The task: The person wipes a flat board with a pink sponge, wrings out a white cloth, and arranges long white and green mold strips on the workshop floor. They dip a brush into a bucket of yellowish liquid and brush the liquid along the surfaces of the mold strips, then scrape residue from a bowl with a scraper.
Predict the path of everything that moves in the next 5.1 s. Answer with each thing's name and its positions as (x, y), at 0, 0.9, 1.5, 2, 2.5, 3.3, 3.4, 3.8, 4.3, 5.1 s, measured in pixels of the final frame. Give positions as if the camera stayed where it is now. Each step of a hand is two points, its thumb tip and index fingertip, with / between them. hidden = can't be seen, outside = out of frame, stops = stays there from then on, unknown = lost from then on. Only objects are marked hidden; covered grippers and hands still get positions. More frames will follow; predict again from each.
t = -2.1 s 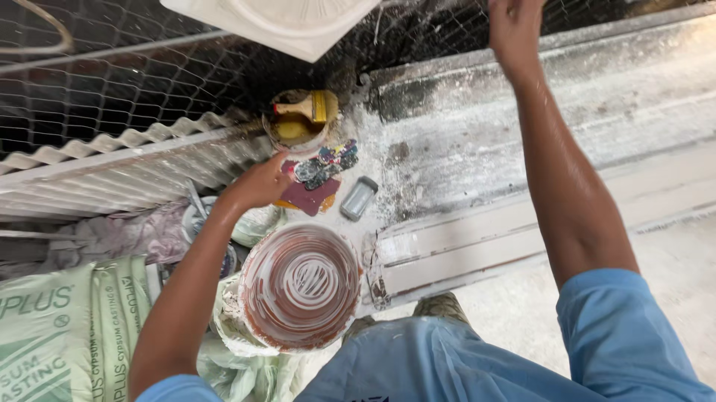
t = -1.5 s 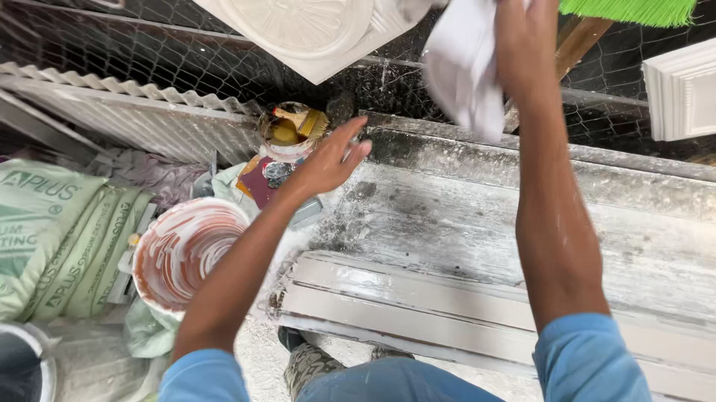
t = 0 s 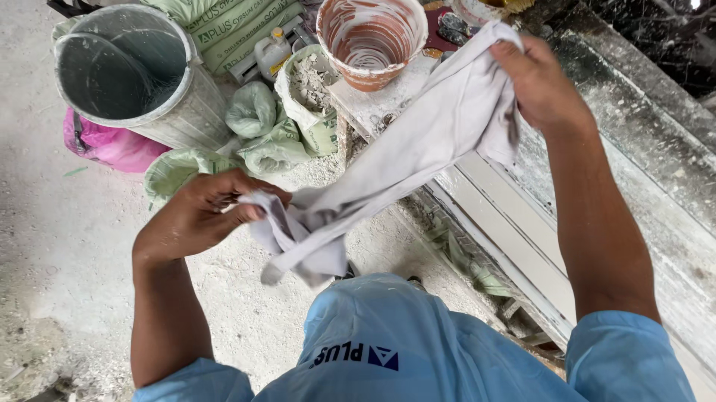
white cloth: (403, 151) (461, 168) (480, 212) (479, 205) (516, 219) (471, 208) (445, 212) (379, 232) (319, 187) (323, 211)
left hand: (253, 216)/(250, 207) (388, 205)/(388, 195) (393, 289)/(413, 288) (341, 279)/(331, 288) (447, 212)/(451, 200) (369, 258)/(360, 260) (349, 228)/(354, 233) (403, 245)/(413, 249) (336, 177)/(346, 176) (315, 172)/(323, 167)
right hand: (492, 48)/(476, 53) (580, 55)/(566, 51) (604, 145)/(597, 141) (540, 192)/(539, 186) (556, 231)/(543, 219) (552, 183)/(548, 165) (543, 148)/(543, 137) (363, 118)/(363, 102) (357, 159)/(331, 151) (336, 191)/(319, 187)

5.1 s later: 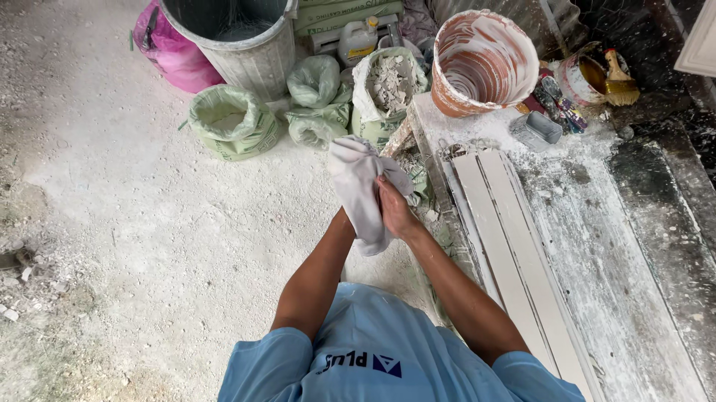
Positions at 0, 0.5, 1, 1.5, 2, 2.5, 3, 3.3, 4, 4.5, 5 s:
white cloth: (361, 190) (336, 187) (416, 263) (419, 263) (407, 206) (459, 179) (461, 219) (456, 175) (492, 214) (476, 186) (463, 194)
left hand: (376, 151)/(382, 150) (349, 187)/(363, 178) (449, 269)/(453, 253) (461, 268)/(465, 247) (448, 199)/(458, 180) (491, 194)/(497, 170) (451, 240)/(465, 210) (536, 242)/(561, 194) (487, 198)/(477, 161) (422, 185)/(414, 186) (430, 197)/(433, 171)
right hand: (382, 177)/(365, 167) (376, 225)/(369, 217) (387, 253)/(374, 248) (384, 263)/(372, 259) (462, 248)/(455, 228) (451, 194)/(444, 173) (504, 170)/(482, 159) (467, 189)/(442, 180) (472, 191)/(460, 175) (468, 176)/(452, 163) (461, 162)/(448, 144)

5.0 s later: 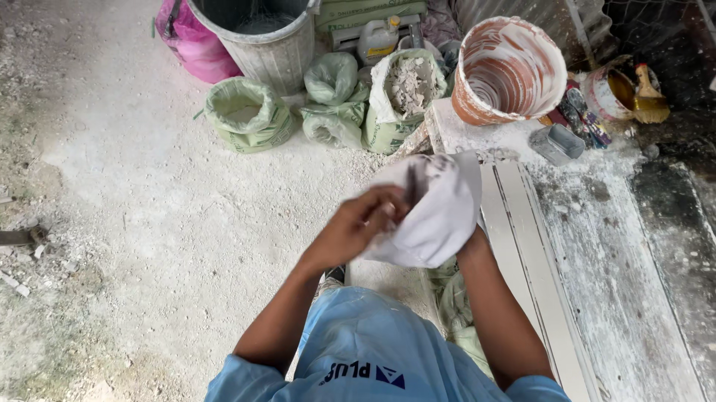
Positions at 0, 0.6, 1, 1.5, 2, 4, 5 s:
white cloth: (431, 212) (438, 220) (471, 215) (414, 219) (411, 213) hidden hidden
left hand: (393, 216)/(399, 186) (399, 209)/(406, 188) (456, 228)/(465, 194) (392, 176)/(393, 157) (389, 210)/(379, 157) unknown
right hand: (430, 178)/(420, 156) (439, 207)/(431, 183) (446, 191)/(444, 163) (402, 229)/(399, 194) (433, 232)/(438, 190) outside (525, 184)/(516, 172)

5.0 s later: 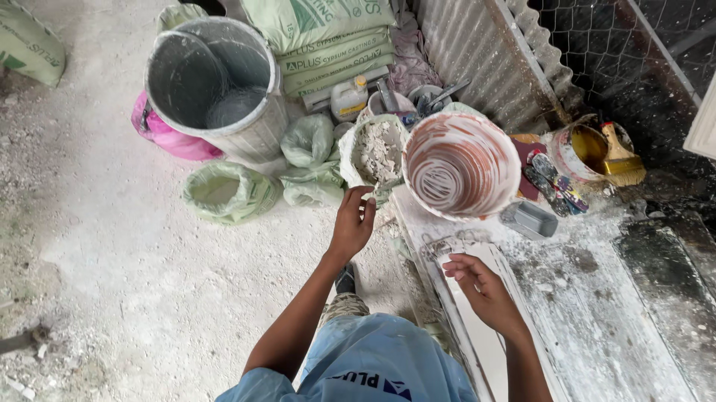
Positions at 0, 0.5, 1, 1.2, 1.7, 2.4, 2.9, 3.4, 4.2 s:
plaster-streaked orange bucket: (460, 165) (460, 165) (460, 165) (460, 165) (460, 165) (460, 172) (405, 151) (415, 126) (444, 126)
small gray rectangular container: (528, 220) (528, 220) (528, 220) (528, 220) (528, 220) (528, 220) (528, 220) (521, 225) (434, 123)
left hand: (373, 201)/(373, 190) (375, 191)/(373, 180) (395, 182)/(378, 168) (395, 185)/(381, 173) (398, 187)/(387, 179) (405, 183)/(403, 190) (353, 174)/(352, 184) (361, 147)/(357, 158) (398, 125)/(391, 134)
right hand: (459, 275)/(451, 260) (489, 250)/(482, 235) (515, 249)/(509, 235) (515, 248)/(509, 236) (508, 248)/(501, 235) (525, 255)/(522, 245) (507, 230)/(513, 227) (506, 224)/(510, 226) (422, 123)/(422, 123)

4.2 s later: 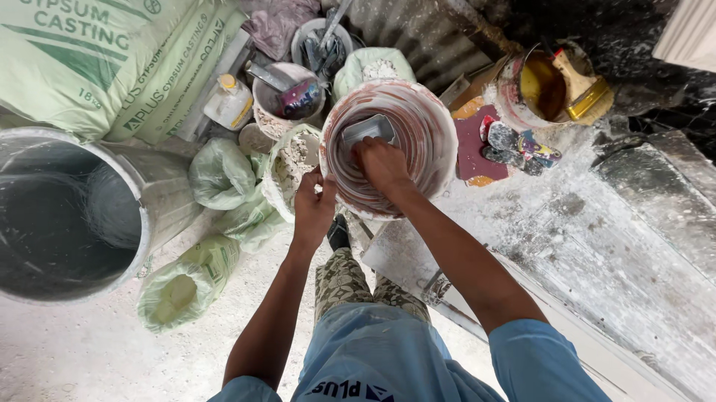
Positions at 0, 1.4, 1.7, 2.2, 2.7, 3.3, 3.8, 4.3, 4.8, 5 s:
plaster-streaked orange bucket: (388, 148) (397, 117) (397, 117) (397, 117) (397, 117) (397, 117) (397, 117) hidden hidden hidden
small gray rectangular container: (367, 132) (429, 133) hidden hidden hidden hidden hidden hidden hidden hidden
long mold filled with white plaster: (559, 335) (559, 335) (559, 335) (559, 335) outside outside (694, 391) (683, 386) (683, 386) outside
left hand: (331, 172)/(328, 183) (404, 174)/(403, 171) (434, 251)/(431, 247) (466, 358)/(465, 354) (473, 342)/(475, 338) (495, 328)/(499, 327) (569, 283)/(573, 287) outside outside (642, 394)/(638, 399)
right hand: (356, 149)/(355, 146) (476, 378)/(471, 367) (519, 397)/(509, 388) outside outside outside/(591, 396) (646, 377)/(637, 364) outside outside outside

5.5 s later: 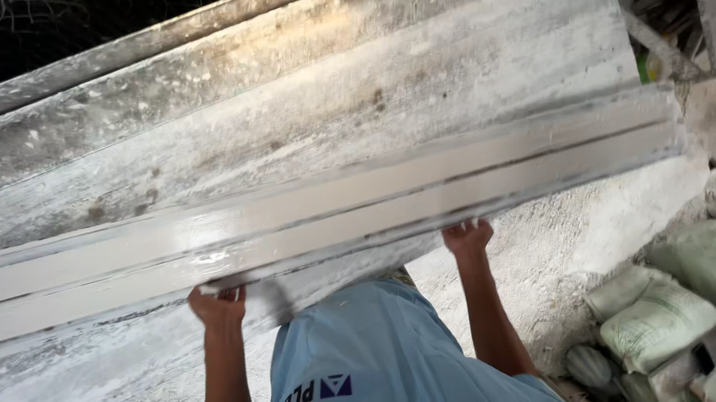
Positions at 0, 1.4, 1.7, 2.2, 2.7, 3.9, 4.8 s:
long mold filled with white plaster: (347, 212) (306, 130) (242, 132) stops
long green mold with speckled gray back: (257, 61) (257, 61) (257, 61) (257, 61) (257, 61) (130, 83) (176, 99)
left hand: (197, 282)/(213, 275) (178, 226)/(197, 224) (183, 200)/(196, 197) (179, 228)/(187, 215) (114, 300)/(134, 284) (69, 113)/(20, 70) outside
right hand: (484, 217)/(464, 207) (472, 120)/(444, 124) (432, 130)/(424, 133) (367, 182)/(361, 182) (329, 241)/(326, 234) (200, 6)/(238, 25) (238, 39)/(246, 46)

